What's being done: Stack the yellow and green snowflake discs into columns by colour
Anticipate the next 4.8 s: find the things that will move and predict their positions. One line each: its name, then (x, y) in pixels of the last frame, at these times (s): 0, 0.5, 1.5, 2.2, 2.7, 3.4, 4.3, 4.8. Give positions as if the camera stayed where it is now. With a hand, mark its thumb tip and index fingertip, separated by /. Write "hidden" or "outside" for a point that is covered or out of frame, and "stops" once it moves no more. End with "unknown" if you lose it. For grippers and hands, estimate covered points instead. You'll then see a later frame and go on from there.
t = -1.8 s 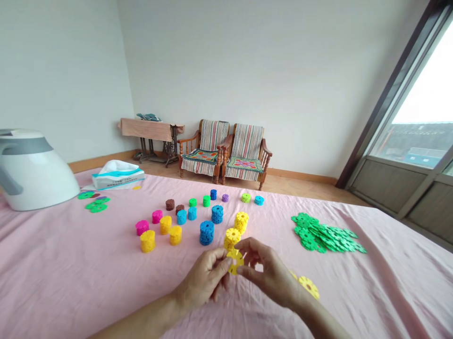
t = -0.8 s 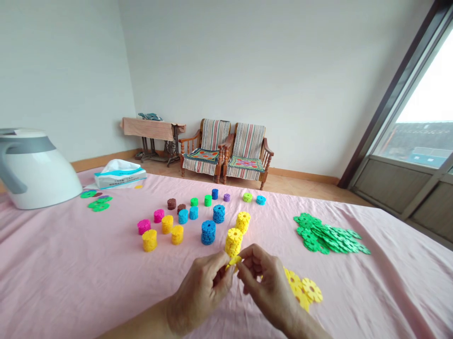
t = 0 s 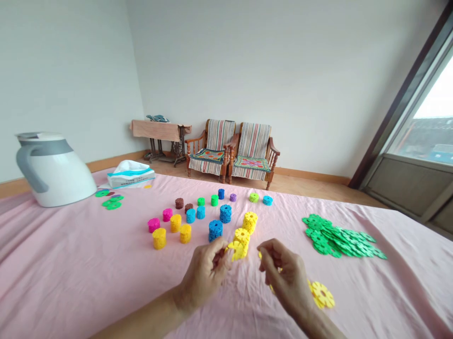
yellow snowflake disc: (234, 250) (154, 189) (98, 193) stops
yellow snowflake disc: (266, 256) (266, 256) (266, 256) (266, 259) (251, 266) (246, 258) (242, 232) (241, 233)
left hand: (234, 251)/(227, 264) (161, 195)/(161, 191) (230, 271)/(236, 278) (236, 276)/(242, 283) (245, 263)/(242, 269) (238, 248)/(233, 264) (236, 247)/(228, 260) (236, 249)/(227, 261)
right hand: (261, 251)/(258, 257) (291, 234)/(289, 236) (280, 259)/(277, 253) (269, 267)/(265, 255) (255, 267)/(251, 261) (247, 272)/(245, 252) (240, 238)/(243, 229) (253, 235)/(253, 234)

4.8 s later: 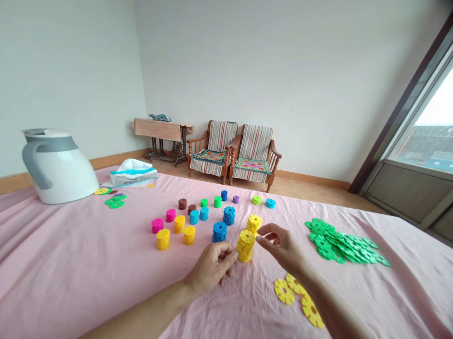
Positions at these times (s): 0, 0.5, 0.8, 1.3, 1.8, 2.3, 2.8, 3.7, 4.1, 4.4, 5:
yellow snowflake disc: (284, 291) (285, 291) (261, 269) (243, 256) (253, 232) (248, 235) stops
yellow snowflake disc: hidden hidden hidden hidden hidden hidden hidden (271, 250) (264, 252) (247, 257) (259, 217)
left hand: (242, 252)/(232, 264) (243, 253)/(235, 265) (247, 263)/(240, 270) (241, 252)/(235, 263) (237, 242)/(232, 258) (239, 245)/(233, 260) (241, 250)/(235, 264) (242, 253)/(236, 266) (247, 260)/(240, 268) (244, 254)/(238, 268) (242, 252)/(237, 266)
right hand: (258, 238)/(258, 237) (287, 301)/(277, 280) (261, 263)/(264, 265) (247, 272)/(239, 250) (251, 236)/(253, 227) (245, 241)/(248, 232) (307, 280)/(297, 259) (274, 259)/(271, 249) (267, 264)/(262, 250) (248, 271)/(242, 251) (257, 218)/(260, 213)

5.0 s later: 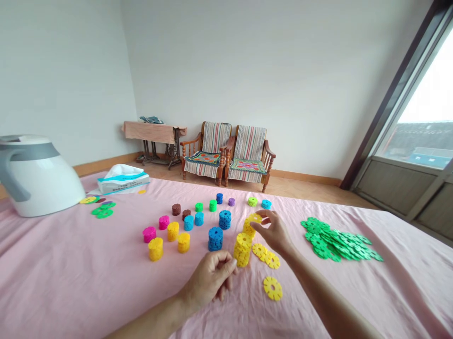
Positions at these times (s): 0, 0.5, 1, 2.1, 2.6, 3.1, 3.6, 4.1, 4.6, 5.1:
yellow snowflake disc: (259, 250) (259, 250) (259, 249) (251, 219) (251, 221) (252, 221) (252, 221) hidden hidden hidden
yellow snowflake disc: (266, 256) (266, 256) (266, 256) (266, 256) (266, 256) (265, 252) (264, 253) (257, 220) (251, 220) (251, 220)
right hand: (253, 221)/(256, 215) (250, 224)/(252, 219) (263, 247)/(264, 244) (251, 222)/(253, 218) (251, 223)/(253, 219) (271, 264)/(268, 252) (267, 259)/(265, 253) (260, 223)/(263, 219) (253, 223)/(255, 219) (272, 247)/(270, 242)

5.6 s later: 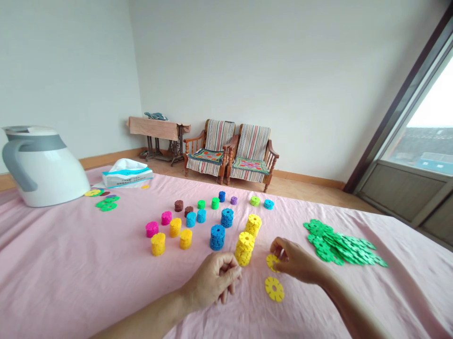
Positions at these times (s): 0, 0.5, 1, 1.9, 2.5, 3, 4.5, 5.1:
yellow snowflake disc: (274, 263) (258, 263) (244, 271) (246, 237) stops
yellow snowflake disc: (274, 289) (274, 289) (274, 289) (274, 289) (274, 289) (274, 289) (274, 289) (242, 298)
left hand: (246, 267)/(237, 280) (249, 271)/(241, 279) (244, 264)/(241, 275) (240, 257)/(237, 272) (241, 260)/(234, 272) (227, 266)/(236, 248) (230, 268)/(234, 269) (244, 298)/(249, 291)
right hand: (278, 265)/(274, 257) (261, 264)/(265, 263) (245, 273)/(244, 266) (243, 242)/(245, 231) (244, 242)/(247, 232) (261, 255)/(255, 238) (286, 302)/(274, 284) (264, 299)/(256, 291)

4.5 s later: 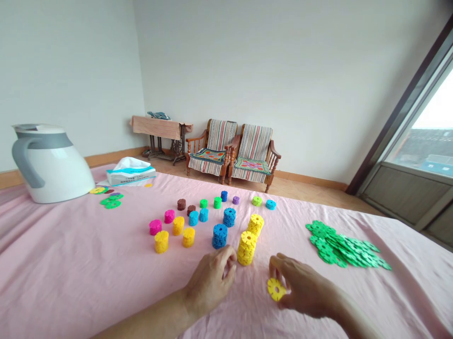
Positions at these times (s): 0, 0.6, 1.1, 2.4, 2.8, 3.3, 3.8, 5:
yellow snowflake disc: (276, 289) (244, 297) (241, 276) (250, 234) (249, 234) stops
left hand: (232, 267)/(237, 268) (246, 296)/(251, 290) (247, 262)/(241, 256) (242, 270)/(242, 272) (243, 269)/(241, 270) (243, 269)/(242, 271) (242, 266)/(240, 270) (233, 274)/(239, 236)
right hand: (288, 302)/(276, 283) (266, 298)/(258, 290) (253, 290)/(239, 256) (247, 239)/(247, 228) (245, 239)/(246, 228) (244, 242)/(245, 232) (272, 226)/(270, 243) (248, 261)/(245, 241)

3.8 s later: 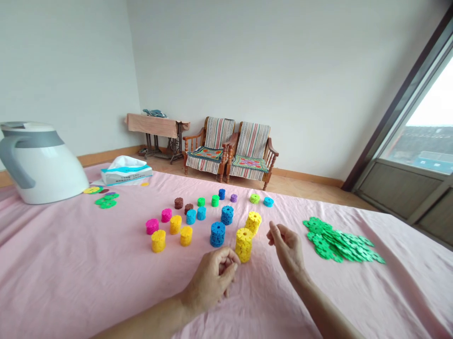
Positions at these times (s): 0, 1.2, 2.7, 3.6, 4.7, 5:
left hand: (240, 264)/(238, 267) (231, 272)/(237, 234) (228, 275)/(236, 233) (226, 272)/(236, 236) (236, 295)/(239, 308) (233, 292)/(240, 300)
right hand: (270, 223)/(268, 240) (246, 259)/(243, 238) (258, 256)/(252, 257) (260, 254)/(254, 256) (268, 241)/(268, 251) (270, 249)/(266, 249)

